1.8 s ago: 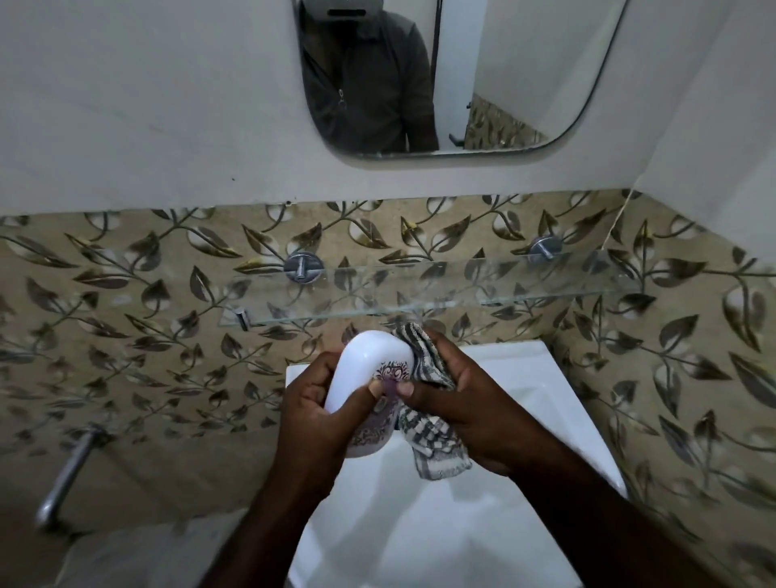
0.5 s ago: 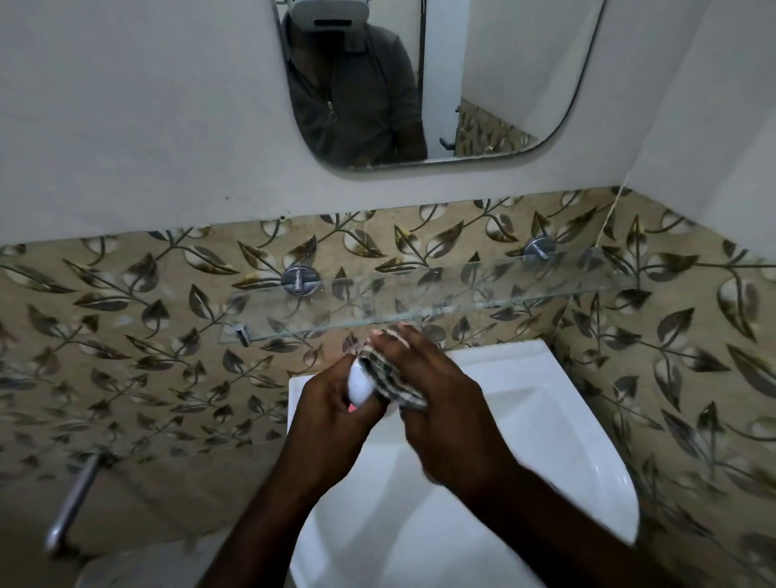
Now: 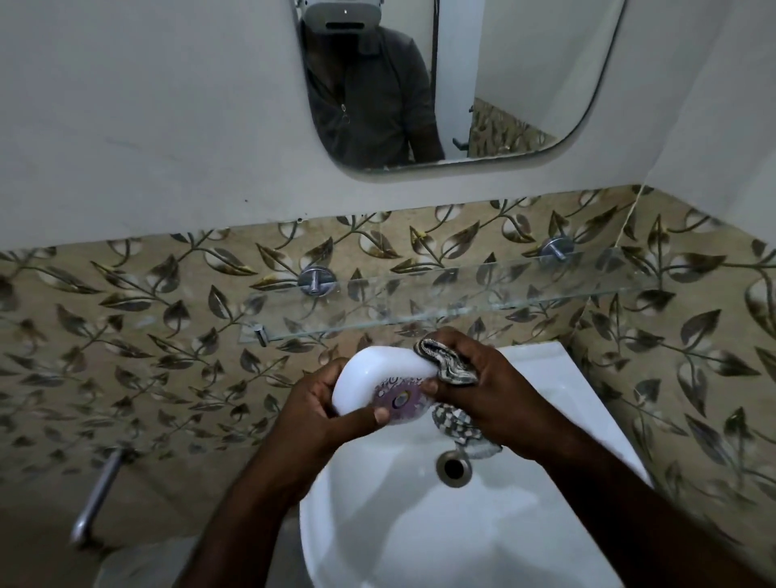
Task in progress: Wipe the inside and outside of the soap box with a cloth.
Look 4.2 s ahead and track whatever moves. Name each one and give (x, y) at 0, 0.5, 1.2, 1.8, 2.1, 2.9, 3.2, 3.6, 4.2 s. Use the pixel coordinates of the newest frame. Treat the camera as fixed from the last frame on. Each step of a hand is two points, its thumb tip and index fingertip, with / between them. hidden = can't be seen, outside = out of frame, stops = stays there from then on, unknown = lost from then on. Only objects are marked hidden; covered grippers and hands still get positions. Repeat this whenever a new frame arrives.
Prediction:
white soap box with pink floral print: (384, 384) (380, 367) (399, 365) (376, 375) (367, 378) (384, 373) (375, 381) (357, 365) (360, 356)
black and white checkered cloth: (453, 400) (415, 366) (435, 351) (401, 369) (393, 369) (412, 356) (399, 363) (417, 415) (422, 435)
left hand: (394, 415)/(391, 366) (401, 374)/(405, 356) (406, 378)/(406, 369) (401, 379)/(406, 362) (399, 373)/(401, 360) (395, 384)/(406, 356) (403, 389)/(404, 359) (359, 350)/(352, 325) (351, 324)/(307, 303)
right hand: (422, 386)/(419, 346) (436, 380)/(396, 330) (451, 360)/(415, 314) (425, 376)/(382, 333) (415, 377)/(375, 331) (428, 373)/(382, 318) (412, 372)/(370, 318) (408, 391)/(378, 348) (393, 397)/(379, 374)

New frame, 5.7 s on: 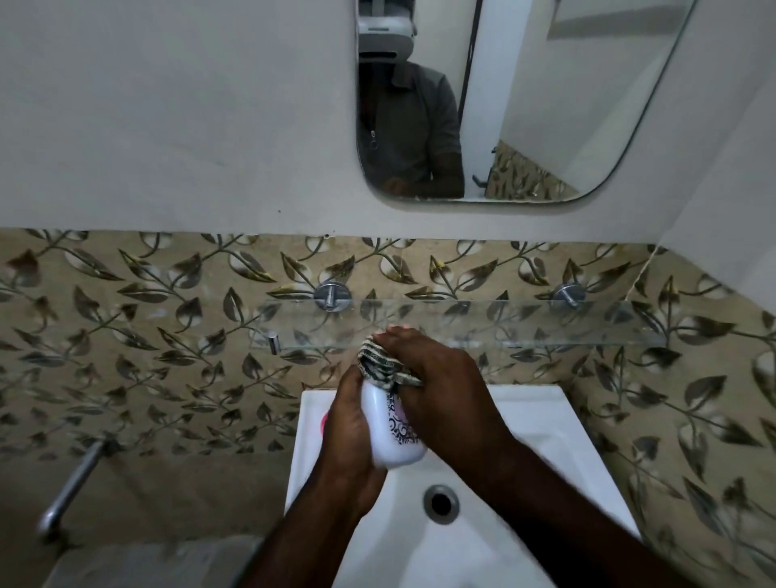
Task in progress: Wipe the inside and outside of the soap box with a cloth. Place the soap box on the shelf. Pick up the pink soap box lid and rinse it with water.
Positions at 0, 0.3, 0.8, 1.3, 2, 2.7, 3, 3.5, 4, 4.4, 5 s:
white soap box with pink floral print: (392, 418) (374, 379) (354, 383) (441, 371) (484, 318) (513, 299) (506, 301) (494, 313) stops
black and white checkered cloth: (386, 366) (376, 454) (376, 447) (476, 380) (539, 366) (555, 387) (535, 387) (468, 401) (417, 429) (422, 467) (488, 435)
pink slotted soap box lid: (325, 423) (325, 423) (325, 423) (325, 423) (325, 423) (325, 423) (325, 423) (325, 423) (352, 415) (373, 422) (422, 404)
left hand: (383, 352)/(421, 345) (339, 341)/(393, 345) (317, 349)/(374, 345) (422, 329)/(461, 334) (505, 280)/(494, 285) (539, 307)/(503, 277) (539, 297)/(492, 272) (351, 424)/(323, 414) (357, 447)/(330, 409) (404, 461)/(362, 405) (399, 413)/(412, 391)
right hand: (414, 385)/(382, 338) (406, 459)/(373, 413) (400, 446)/(373, 398) (491, 393)/(471, 332) (538, 341)/(528, 319) (560, 377)/(556, 359) (536, 366)/(530, 347) (470, 375)/(466, 369) (414, 407)/(415, 399) (407, 420)/(401, 413) (456, 398)/(454, 384)

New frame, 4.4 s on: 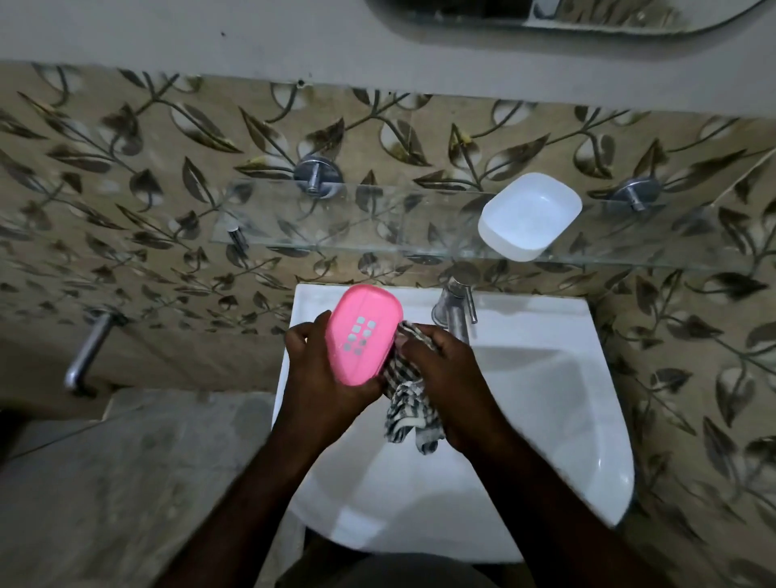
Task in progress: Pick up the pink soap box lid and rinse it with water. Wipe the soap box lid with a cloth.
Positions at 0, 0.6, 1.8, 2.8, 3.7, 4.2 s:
black and white checkered cloth: (410, 392) (493, 368) (495, 338) (497, 366) (456, 337) (421, 335)
pink slotted soap box lid: (363, 335) (431, 326) (442, 318) (457, 327) (362, 308) (376, 327)
left hand: (390, 383)/(349, 318) (388, 335)/(406, 311) (393, 348)/(407, 316) (440, 341)/(454, 318) (315, 292)/(367, 271) (372, 306)/(418, 284)
right hand: (398, 341)/(394, 331) (461, 323)/(460, 306) (475, 319)/(473, 290) (469, 320)/(457, 303) (428, 306)/(436, 284) (392, 285)/(416, 273)

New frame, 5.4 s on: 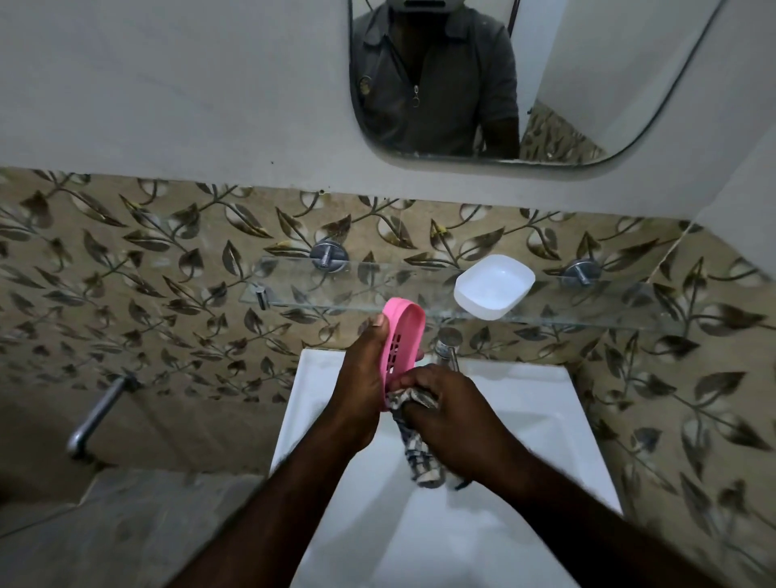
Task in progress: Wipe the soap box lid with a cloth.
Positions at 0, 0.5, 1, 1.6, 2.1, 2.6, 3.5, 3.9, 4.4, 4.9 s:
black and white checkered cloth: (417, 434) (411, 444) (404, 447) (407, 454) (419, 412) (413, 430) (385, 463) (397, 450) (402, 452) (440, 385)
pink slotted soap box lid: (400, 352) (394, 342) (400, 346) (390, 373) (402, 377) (397, 389) (375, 375) (377, 389) (383, 391) (402, 411)
left hand: (384, 314)/(407, 326) (372, 311)/(411, 327) (381, 314)/(412, 329) (381, 348)/(406, 339) (389, 361)/(406, 342) (377, 363)/(390, 350) (370, 362)/(411, 372) (371, 353)/(406, 368) (381, 353)/(411, 371) (374, 364)/(432, 373)
right hand: (400, 400)/(382, 390) (387, 392)/(377, 380) (389, 400)/(378, 384) (386, 410)/(383, 398) (432, 420)/(406, 397) (426, 434)/(404, 418) (367, 453)/(358, 440) (396, 462)/(378, 436) (403, 457)/(395, 441) (419, 377)/(433, 345)

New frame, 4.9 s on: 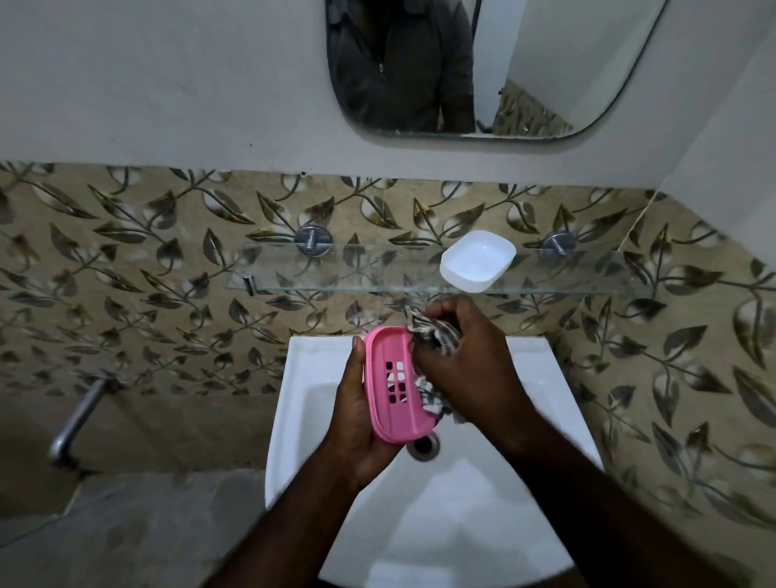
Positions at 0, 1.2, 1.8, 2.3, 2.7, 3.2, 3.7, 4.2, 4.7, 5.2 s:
black and white checkered cloth: (433, 354) (404, 344) (397, 358) (387, 356) (407, 340) (387, 377) (401, 439) (425, 383) (450, 363) (456, 370)
pink slotted soap box lid: (398, 383) (404, 381) (391, 359) (383, 356) (388, 361) (379, 358) (381, 357) (386, 371) (369, 366) (385, 365)
left hand: (367, 340)/(424, 345) (383, 329)/(429, 334) (370, 316)/(418, 331) (357, 315)/(408, 328) (358, 317)/(415, 328) (341, 315)/(398, 331) (349, 314)/(392, 328) (393, 322)/(402, 323) (381, 364)/(375, 353) (398, 387)/(398, 351)
right hand: (412, 349)/(424, 317) (403, 351)/(396, 332) (394, 364)/(387, 342) (386, 367)/(369, 348) (403, 345)/(391, 314) (398, 381)/(382, 361) (375, 409)/(387, 425) (407, 344)/(399, 329) (426, 353)/(436, 330) (423, 363)/(423, 331)

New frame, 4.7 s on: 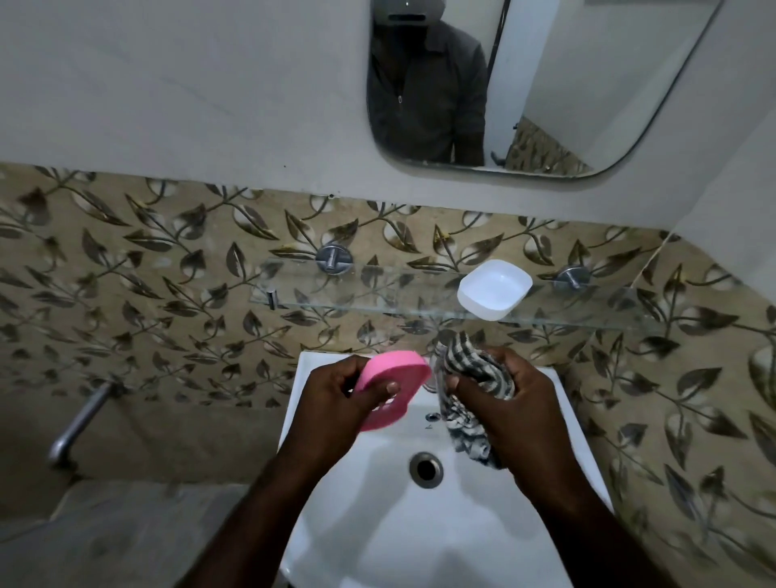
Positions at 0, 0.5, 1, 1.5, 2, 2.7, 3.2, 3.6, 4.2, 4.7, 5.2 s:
black and white checkered cloth: (472, 390) (479, 398) (426, 412) (431, 394) (446, 381) (472, 425) (445, 435) (400, 403) (433, 400) (412, 408) (416, 398)
pink slotted soap box lid: (390, 388) (408, 388) (394, 397) (395, 395) (404, 389) (390, 393) (384, 406) (374, 413) (387, 398) (384, 406) (377, 403)
left hand: (402, 387)/(397, 376) (420, 412)/(422, 375) (417, 393)/(422, 387) (397, 395)/(400, 398) (402, 395)/(406, 394) (400, 408)/(390, 402) (413, 420)/(397, 425) (403, 405)/(405, 427) (396, 404)/(382, 424) (395, 401)/(389, 426) (393, 398)/(378, 424)
right hand: (448, 379)/(459, 357) (446, 389)/(448, 357) (427, 429)/(408, 371) (426, 409)/(412, 367) (437, 387)/(426, 354) (444, 398)/(436, 367) (409, 431)/(404, 386) (425, 427)/(387, 380) (439, 407)/(406, 365) (422, 424)/(391, 375) (420, 411)/(387, 371)

